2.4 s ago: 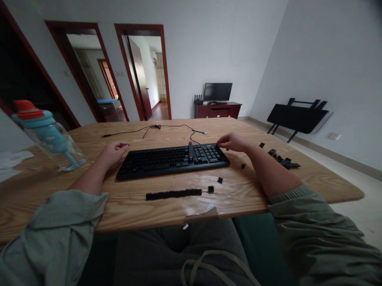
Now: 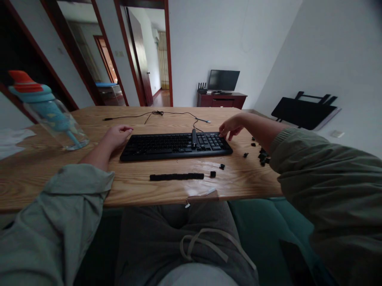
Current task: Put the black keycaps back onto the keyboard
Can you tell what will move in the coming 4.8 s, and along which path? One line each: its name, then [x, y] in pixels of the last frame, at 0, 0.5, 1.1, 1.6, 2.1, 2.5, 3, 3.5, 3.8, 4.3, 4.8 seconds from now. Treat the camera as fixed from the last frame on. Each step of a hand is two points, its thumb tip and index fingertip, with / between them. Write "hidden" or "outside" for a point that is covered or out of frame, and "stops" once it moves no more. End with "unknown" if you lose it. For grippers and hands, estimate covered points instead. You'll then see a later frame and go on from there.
black keycap puller tool: [194, 138] [194, 138] [194, 138] [210, 116] [231, 111] [235, 117] [234, 119] [233, 119] [234, 120] [235, 122] [240, 128]

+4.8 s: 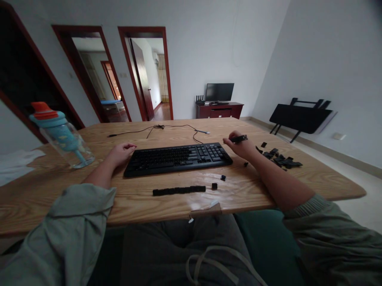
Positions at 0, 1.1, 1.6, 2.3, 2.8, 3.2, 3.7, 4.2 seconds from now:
right hand: [223, 140]/[228, 141] [232, 139]/[233, 137] outside [200, 281]/[198, 283] [202, 276]/[190, 264] [201, 274]/[198, 265] [204, 270]/[199, 265] [244, 179]/[241, 182]

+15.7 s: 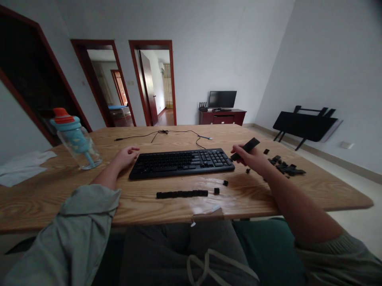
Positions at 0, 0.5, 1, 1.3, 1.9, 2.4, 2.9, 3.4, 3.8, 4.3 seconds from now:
black keycap puller tool: [245, 149] [245, 148] [245, 150] [250, 151] [244, 147] [246, 157] [242, 147] [245, 168] [249, 161] [233, 144]
right hand: [233, 142]/[233, 150] [231, 146]/[235, 154] [229, 153]/[230, 154] [236, 157]/[235, 156] [233, 154]/[232, 154] [234, 163]/[233, 162] [231, 154]/[230, 154] [233, 169]/[232, 168] [230, 162]/[232, 163] [223, 155]/[228, 157]

